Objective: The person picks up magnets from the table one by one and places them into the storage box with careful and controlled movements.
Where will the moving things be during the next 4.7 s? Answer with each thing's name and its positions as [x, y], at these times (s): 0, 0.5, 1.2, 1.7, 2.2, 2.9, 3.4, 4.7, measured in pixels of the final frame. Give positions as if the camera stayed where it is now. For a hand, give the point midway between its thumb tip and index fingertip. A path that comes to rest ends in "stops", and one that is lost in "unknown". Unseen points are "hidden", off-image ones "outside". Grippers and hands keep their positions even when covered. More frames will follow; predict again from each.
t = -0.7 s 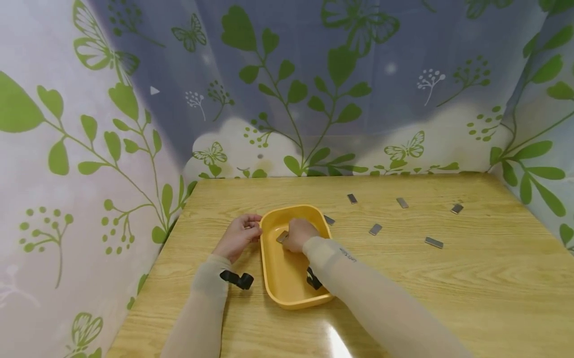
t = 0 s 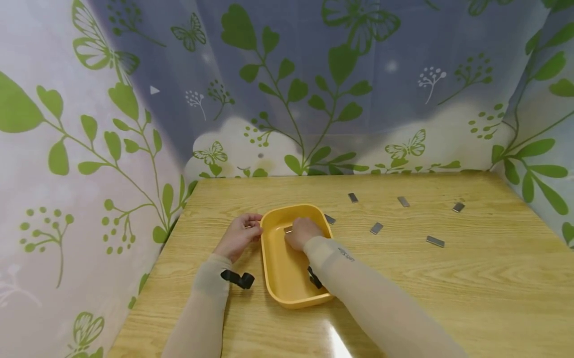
right hand: [293, 233] [293, 231] [293, 232] [293, 232] [293, 232] [290, 216] [327, 193] [326, 214]

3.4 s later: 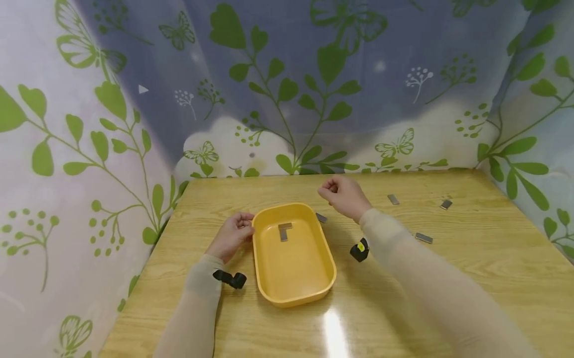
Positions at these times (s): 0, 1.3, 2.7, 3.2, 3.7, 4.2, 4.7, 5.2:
gray rectangular magnet: [321, 218] [321, 217] [353, 253] [376, 269] [391, 272] [396, 270] stops
left hand: [257, 221] [257, 221] [258, 221] [250, 225] [258, 238] [259, 243] stops
right hand: [318, 192] [318, 213] [351, 250] [374, 268] [388, 270] [394, 269] stops

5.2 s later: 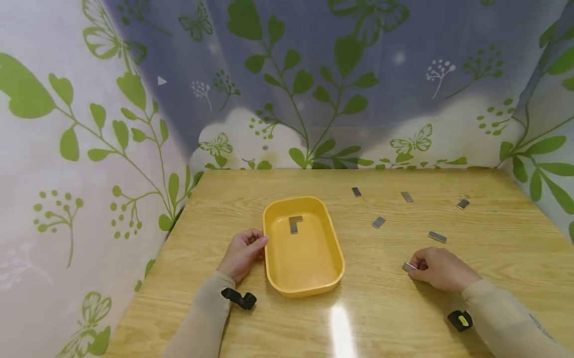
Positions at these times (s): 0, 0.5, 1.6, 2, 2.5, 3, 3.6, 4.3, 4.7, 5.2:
gray rectangular magnet: [409, 267] [409, 265] [410, 266] [398, 254] [370, 237] [335, 229] [309, 222] [306, 229] [308, 232] hidden
right hand: [404, 270] [405, 265] [400, 266] [390, 256] [365, 241] [332, 232] [309, 224] stops

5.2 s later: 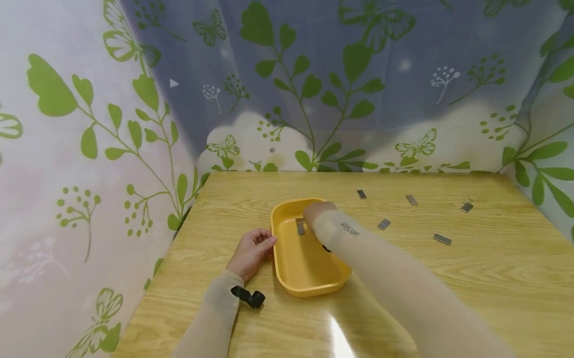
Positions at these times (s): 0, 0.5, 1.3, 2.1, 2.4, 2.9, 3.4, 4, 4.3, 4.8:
right hand: [314, 227] [311, 223] [311, 227] [309, 224] [305, 224] [301, 221] [302, 209] [410, 210] [440, 222] [441, 232]

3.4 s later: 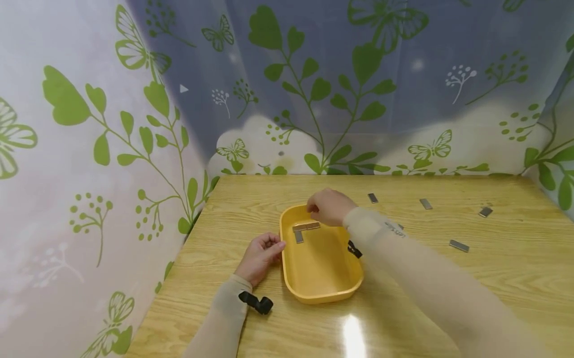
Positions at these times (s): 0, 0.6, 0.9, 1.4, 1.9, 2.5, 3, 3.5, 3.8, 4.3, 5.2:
long gray rectangular magnet: [459, 246] [459, 246] [459, 246] [459, 246] [459, 245] [457, 245] [449, 247] [437, 253] [425, 263] [423, 268] [424, 268]
right hand: [311, 213] [424, 215] [456, 228] [457, 238] [452, 244] [447, 244] [440, 246] [429, 253] [418, 262] stops

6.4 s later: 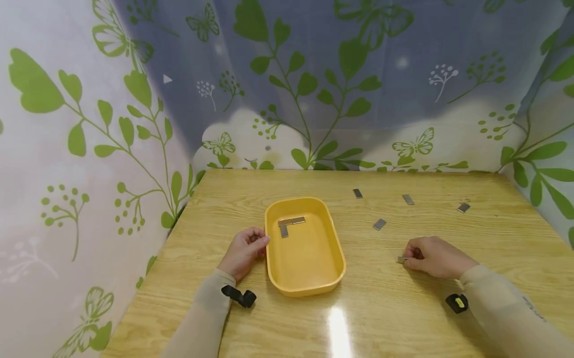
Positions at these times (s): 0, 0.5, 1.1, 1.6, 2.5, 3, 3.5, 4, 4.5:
long gray rectangular magnet: [403, 260] [407, 257] [409, 258] [386, 237] [316, 225] [282, 222] [277, 237] [282, 248] [282, 248]
right hand: [400, 257] [400, 254] [400, 257] [378, 238] [313, 225] [282, 222] [280, 236] [282, 245] [283, 245]

